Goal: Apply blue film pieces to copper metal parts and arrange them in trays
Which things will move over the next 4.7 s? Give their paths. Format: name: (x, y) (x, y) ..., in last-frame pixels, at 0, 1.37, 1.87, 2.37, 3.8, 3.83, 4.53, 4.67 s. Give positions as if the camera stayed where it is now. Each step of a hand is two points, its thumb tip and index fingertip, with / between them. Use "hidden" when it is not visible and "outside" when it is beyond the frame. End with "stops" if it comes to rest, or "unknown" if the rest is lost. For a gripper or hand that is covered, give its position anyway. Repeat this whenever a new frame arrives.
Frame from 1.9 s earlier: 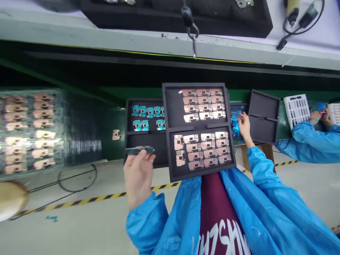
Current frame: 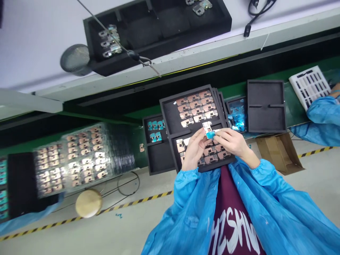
copper metal part: (209, 130) (169, 106) stops
copper metal part: hidden (183, 155) (174, 152) (158, 148) (208, 128) (208, 128) (172, 119) (173, 119)
left hand: (207, 130)/(207, 128) (171, 152)/(169, 150) (181, 149)/(179, 149) (159, 152)/(159, 146) (207, 132)/(206, 127) (206, 131)/(206, 127) (169, 119)/(169, 116) (169, 119)/(170, 117)
right hand: (217, 138)/(211, 140) (236, 117)/(238, 115) unknown

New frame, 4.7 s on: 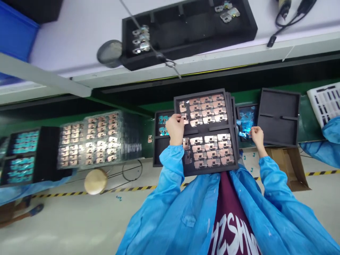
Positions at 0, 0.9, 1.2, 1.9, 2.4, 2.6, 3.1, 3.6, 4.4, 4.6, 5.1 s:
copper metal part: (166, 131) (166, 131) (166, 131) (163, 129) (197, 137) (212, 139) (226, 138) (218, 138) (204, 129) stops
left hand: (180, 119)/(181, 116) (163, 137)/(161, 135) (167, 132)/(159, 132) (165, 121)/(162, 124) (191, 140)/(190, 140) (209, 139)/(207, 138) (227, 137)/(226, 135) (216, 139)/(216, 135) (201, 129)/(202, 128) (200, 130)/(203, 131) (186, 132)/(187, 130)
right hand: (251, 125)/(250, 128) (249, 128)/(249, 127) (246, 127)/(247, 123) (248, 127)/(249, 121) (200, 143)/(202, 136) (211, 137)/(214, 137) (231, 137)/(226, 131) (224, 142)/(217, 141) (253, 126)/(252, 125) (253, 125)/(252, 124) (248, 125)/(249, 121)

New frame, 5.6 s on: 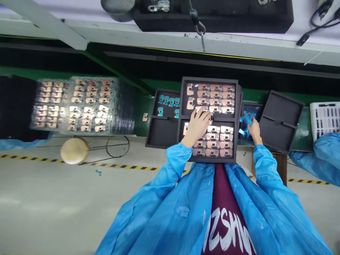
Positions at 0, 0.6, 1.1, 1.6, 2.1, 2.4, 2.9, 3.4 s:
black foam tray of copper parts: (208, 118) (208, 118) (209, 118) (215, 119) (255, 131) (273, 141) (210, 120) (208, 119)
left hand: (209, 121)/(213, 114) (180, 129)/(175, 122) (179, 135)/(181, 130) (188, 137)/(185, 129) (224, 136)/(224, 127) (242, 143)/(244, 132) (183, 132)/(180, 125) (185, 132)/(181, 126)
right hand: (248, 123)/(251, 118) (233, 138)/(237, 132) (235, 138)/(237, 133) (242, 139)/(242, 134) (275, 159)/(274, 154) (288, 172)/(290, 166) (237, 140)/(237, 132) (255, 132)/(258, 134)

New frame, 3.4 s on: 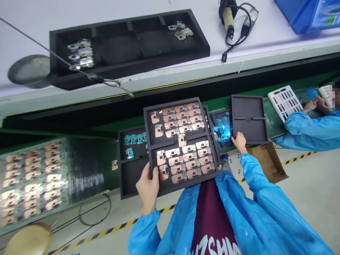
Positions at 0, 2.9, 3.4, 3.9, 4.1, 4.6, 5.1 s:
empty black foam tray: (249, 119) (178, 148) stops
copper metal part: (149, 148) (149, 148) (149, 148) (149, 148) (149, 148) (144, 147) (164, 162)
right hand: (232, 135)/(235, 135) (229, 130)/(227, 129) (230, 130)/(229, 127) (228, 127)/(232, 119) (229, 125)/(231, 120) (237, 140)/(240, 133) (164, 166)/(169, 160)

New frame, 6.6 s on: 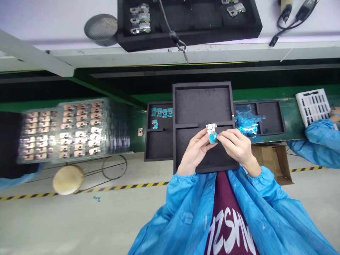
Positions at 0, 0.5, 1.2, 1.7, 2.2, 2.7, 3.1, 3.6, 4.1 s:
copper metal part: (212, 133) (211, 133) (225, 129) stops
copper metal part: (176, 122) (176, 122) (176, 122) (176, 122) (175, 121) (186, 135) (215, 135) (219, 133) (221, 131)
left hand: (210, 134)/(210, 128) (213, 131)/(211, 128) (225, 135)/(227, 133) (157, 123)/(160, 120) (178, 122)/(174, 120) (185, 134)/(179, 129) (215, 135)/(213, 133) (220, 132)/(218, 131) (220, 133)/(219, 128)
right hand: (222, 140)/(214, 140) (251, 134)/(252, 133) (252, 119)/(254, 119) (254, 131)/(255, 128) (252, 138)/(253, 135) (203, 140)/(202, 131) (217, 134)/(214, 129) (224, 130)/(221, 125) (227, 135)/(220, 134)

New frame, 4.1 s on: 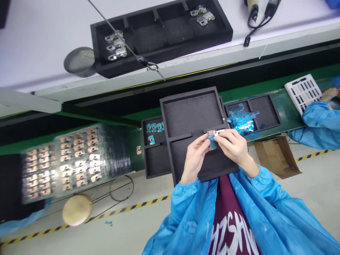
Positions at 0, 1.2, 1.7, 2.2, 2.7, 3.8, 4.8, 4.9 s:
copper metal part: (212, 137) (221, 141) stops
copper metal part: (151, 140) (151, 140) (151, 140) (151, 140) (146, 137) (210, 145) (204, 139) (201, 138)
left hand: (210, 140)/(210, 134) (217, 146)/(219, 143) (165, 146)/(167, 141) (152, 138)/(148, 137) (150, 135)/(147, 136) (209, 144)/(207, 145) (200, 139)/(201, 136) (197, 138)/(197, 135)
right hand: (218, 140)/(211, 140) (247, 123)/(247, 121) (250, 123)/(251, 123) (257, 133)/(261, 132) (246, 129)/(250, 126) (211, 138)/(208, 141) (215, 156)/(209, 157) (217, 161)/(212, 162)

